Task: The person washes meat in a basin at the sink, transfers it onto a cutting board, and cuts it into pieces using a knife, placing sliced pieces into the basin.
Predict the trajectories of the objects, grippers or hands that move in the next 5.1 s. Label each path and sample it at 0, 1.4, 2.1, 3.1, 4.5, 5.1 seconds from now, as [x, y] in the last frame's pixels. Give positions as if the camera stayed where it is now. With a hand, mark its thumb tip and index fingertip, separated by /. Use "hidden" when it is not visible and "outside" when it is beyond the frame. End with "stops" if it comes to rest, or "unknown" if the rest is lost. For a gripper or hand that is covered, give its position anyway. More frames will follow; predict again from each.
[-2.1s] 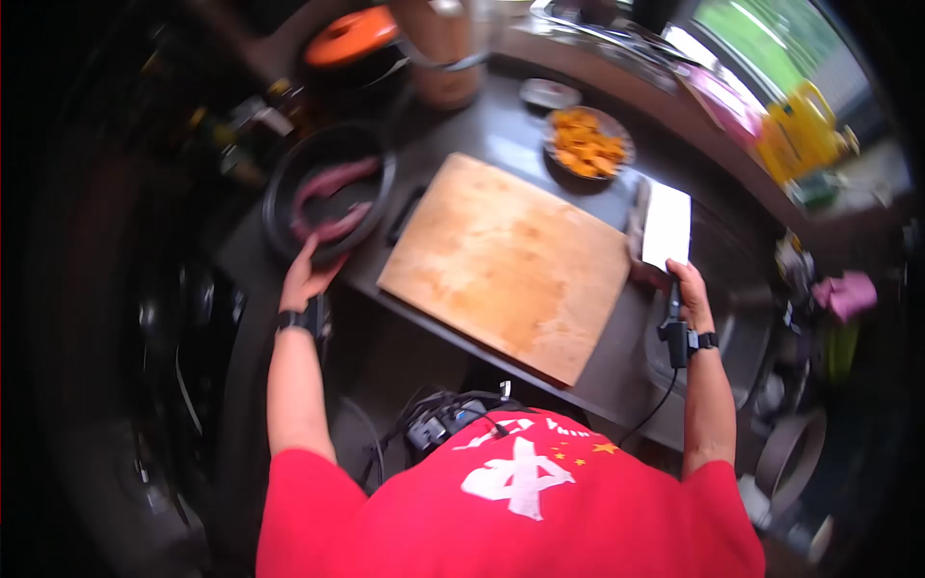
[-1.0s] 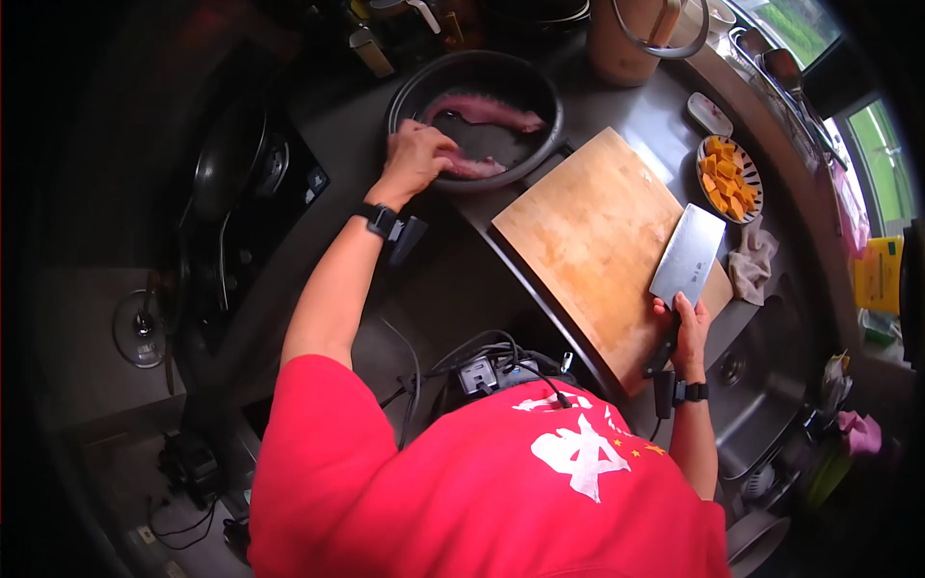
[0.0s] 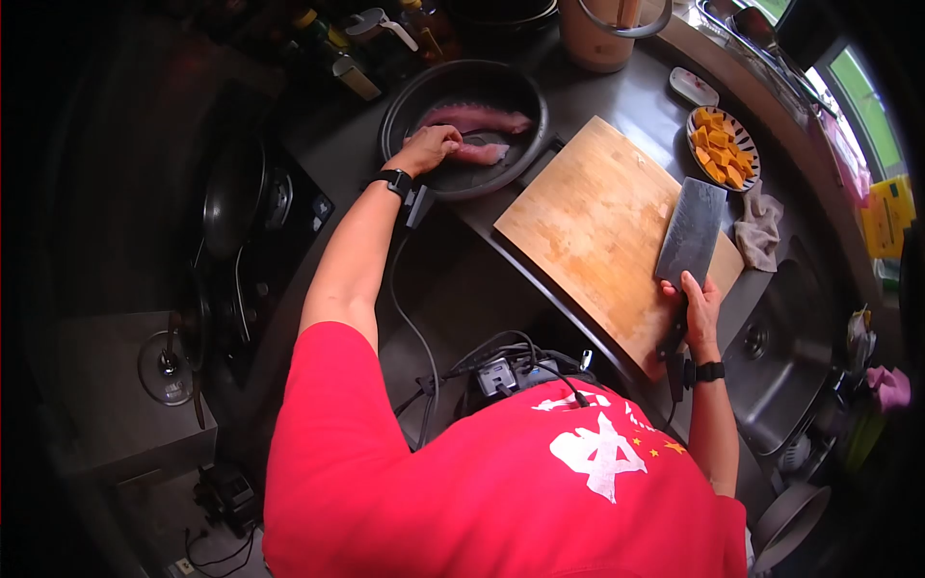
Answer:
dark round basin: [464, 129] [464, 129] [464, 129] [464, 129] [541, 165] [733, 334]
pink octopus tentacle: [468, 152] [470, 133] [479, 115] [641, 245] stops
long pink octopus tentacle: [474, 117] [474, 117] [474, 117] [474, 117] [565, 143] [751, 311]
left hand: [457, 141]/[458, 140] [466, 137]/[462, 125] [471, 120]/[463, 108] [586, 187]/[578, 172] [460, 189]/[459, 185] [698, 318]/[701, 301]
right hand: [685, 270]/[678, 267] [684, 270]/[677, 264] [684, 271]/[677, 264] [694, 274]/[686, 270] [723, 269]/[727, 260] [725, 395]/[722, 393]

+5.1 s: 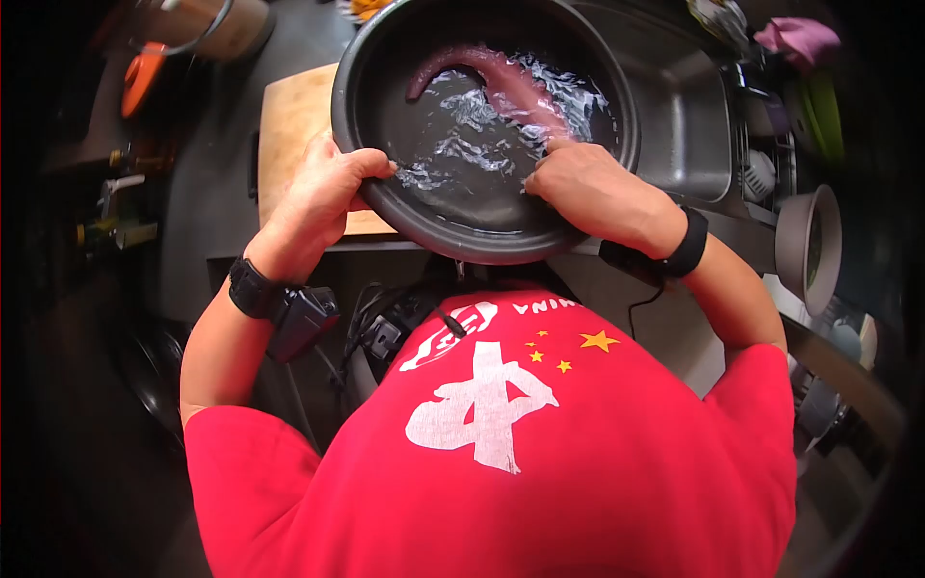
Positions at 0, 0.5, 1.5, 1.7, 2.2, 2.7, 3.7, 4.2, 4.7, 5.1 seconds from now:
dark round basin: [486, 123] [621, 110] [636, 112] [635, 110] [632, 98] [674, 93] [660, 90] [636, 105] [566, 82] [619, 77]
long pink octopus tentacle: [503, 82] [637, 92] [624, 99] [638, 99] [697, 102] [703, 123] [685, 101] [627, 113] [562, 97] [566, 85]
left hand: [388, 158]/[391, 137] [563, 116]/[560, 105] [595, 120]/[584, 103] [596, 115]/[588, 96] [595, 92]/[586, 65] [613, 66]/[661, 36] [599, 50]/[613, 8] [571, 86]/[562, 59] [475, 102]/[463, 78] [536, 84]/[519, 28]
right hand: [547, 187]/[548, 187] [648, 168]/[654, 170] [634, 141]/[640, 137] [646, 127]/[642, 125] [703, 132]/[702, 122] [720, 152]/[719, 140] [719, 146]/[717, 127] [691, 119]/[683, 106] [712, 97]/[704, 87] [626, 111]/[630, 106]

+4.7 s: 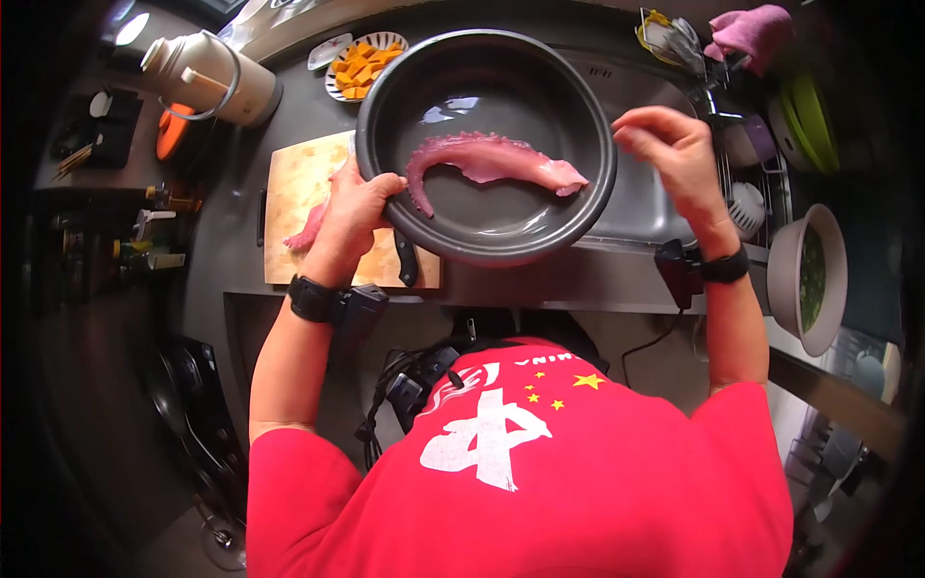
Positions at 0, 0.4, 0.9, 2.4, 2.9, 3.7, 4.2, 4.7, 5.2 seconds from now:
dark round basin: [486, 146] [532, 132] [625, 138] [232, 207] [208, 255] [221, 238] stops
cleaver with black handle: [403, 251] [403, 251] [403, 251] [403, 251] [359, 194] [396, 182] [415, 146] [359, 171] [456, 133]
pink octopus tentacle: [314, 227] [314, 227] [314, 227] [314, 227] [314, 227] [314, 227] [317, 203] [323, 200] [274, 216]
long pink octopus tentacle: [491, 159] [514, 144] hidden [261, 206] [216, 254] [230, 233] stops
left hand: [400, 176]/[395, 155] [446, 155]/[432, 105] [517, 136]/[568, 82] [213, 282]/[207, 278] [210, 300]/[209, 306] [209, 276]/[213, 285] [311, 236]/[306, 204] [325, 232]/[318, 204] [319, 270]/[291, 206]
right hand: [624, 129]/[616, 120] [568, 163]/[571, 156] [610, 153]/[613, 130] [416, 170]/[426, 165] [385, 236]/[393, 198] [418, 234]/[423, 213] [419, 182]/[428, 191] [378, 190]/[390, 188] [458, 157]/[462, 164]

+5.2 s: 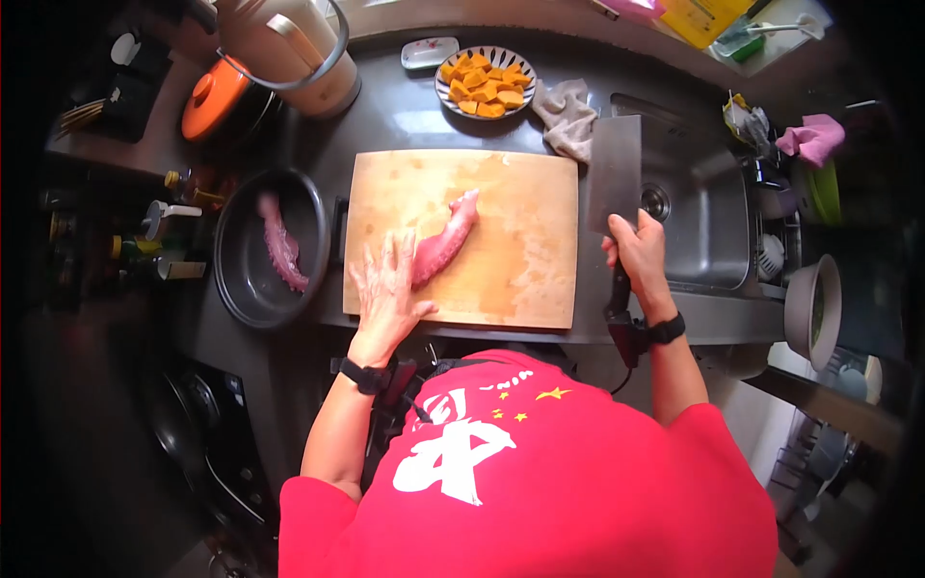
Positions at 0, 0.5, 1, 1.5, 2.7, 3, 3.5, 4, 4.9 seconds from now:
cleaver with black handle: [616, 191] [592, 158] [583, 153] [550, 176] [506, 229] [502, 220] [483, 209] [501, 188] [474, 250]
pink octopus tentacle: [442, 246] [442, 246] [442, 246] [462, 228] [481, 218] [476, 217] [464, 214] [451, 235] [438, 251]
wooden cutting board: [462, 237] [461, 238] [473, 228] stops
left hand: [431, 303]/[413, 228] [409, 316]/[373, 240] [427, 314]/[383, 239] [464, 255]/[450, 213] [466, 235]/[481, 207] [466, 232]/[476, 209] [465, 234]/[475, 212] [442, 244]/[433, 209] [404, 261]/[403, 246]
right hand: [617, 214]/[615, 220] [587, 170]/[583, 171] [579, 169]/[576, 169] [566, 210]/[573, 216] [556, 255]/[557, 252] [558, 252]/[556, 248] [541, 235]/[541, 231] [537, 219]/[541, 210] [528, 284]/[526, 280]

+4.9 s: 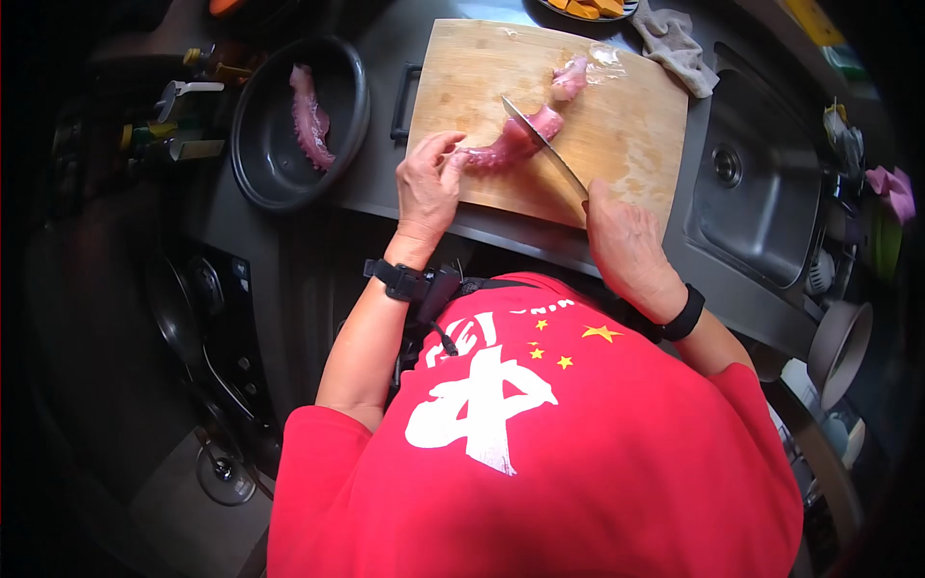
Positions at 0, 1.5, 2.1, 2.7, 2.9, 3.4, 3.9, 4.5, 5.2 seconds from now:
cleaver with black handle: [551, 153] [552, 109] [518, 173] [515, 166] [513, 167] [514, 175] [480, 151] [547, 171] [535, 182]
pink octopus tentacle: [512, 143] [501, 150] [493, 158] [491, 157] [491, 162] [489, 162] [483, 158] [484, 158] [476, 168]
left hand: [460, 149]/[461, 132] [491, 164]/[480, 118] [473, 172]/[480, 152] [479, 171]/[485, 157] [475, 176]/[474, 147] [476, 168]/[482, 154] [471, 168]/[484, 158] [483, 157]/[480, 146] [471, 174]/[477, 161]
right hand: [601, 210]/[601, 205] [577, 145]/[588, 136] [570, 223]/[571, 220] [569, 217]/[570, 212] [572, 222]/[571, 219] [571, 225]/[570, 221] [530, 184]/[536, 181] [572, 209]/[584, 205] [564, 224]/[576, 221]

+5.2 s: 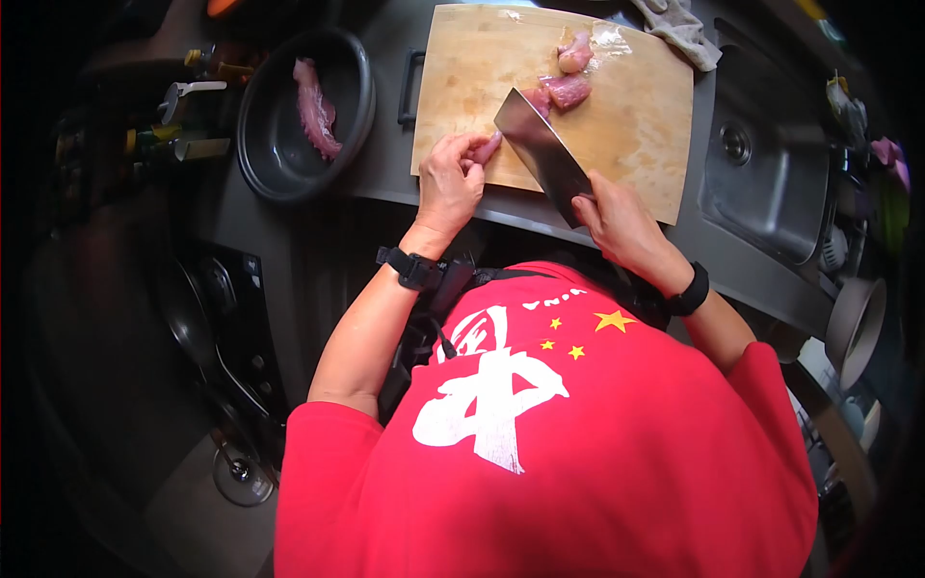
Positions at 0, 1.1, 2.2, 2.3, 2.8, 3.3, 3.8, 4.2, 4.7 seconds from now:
cleaver with black handle: [546, 156] [535, 151] [514, 137] [517, 140] [514, 136] [537, 127] [521, 137] [511, 153] [501, 157]
pink octopus tentacle: [486, 147] [505, 153] [495, 148] stops
left hand: [481, 151]/[486, 139] [512, 145]/[498, 137] [510, 142]/[501, 134] [509, 142]/[500, 134] [504, 144]/[502, 135] [502, 146]/[497, 136] [493, 150]/[482, 140] [492, 158]/[497, 147] [489, 161]/[497, 150]
right hand: [578, 197]/[589, 194] [578, 202]/[585, 199] [563, 192]/[563, 185] [566, 197]/[566, 190] [560, 194]/[561, 184] [565, 172]/[578, 166] [557, 187]/[570, 182] [567, 209]/[567, 201] [555, 209]/[557, 207]

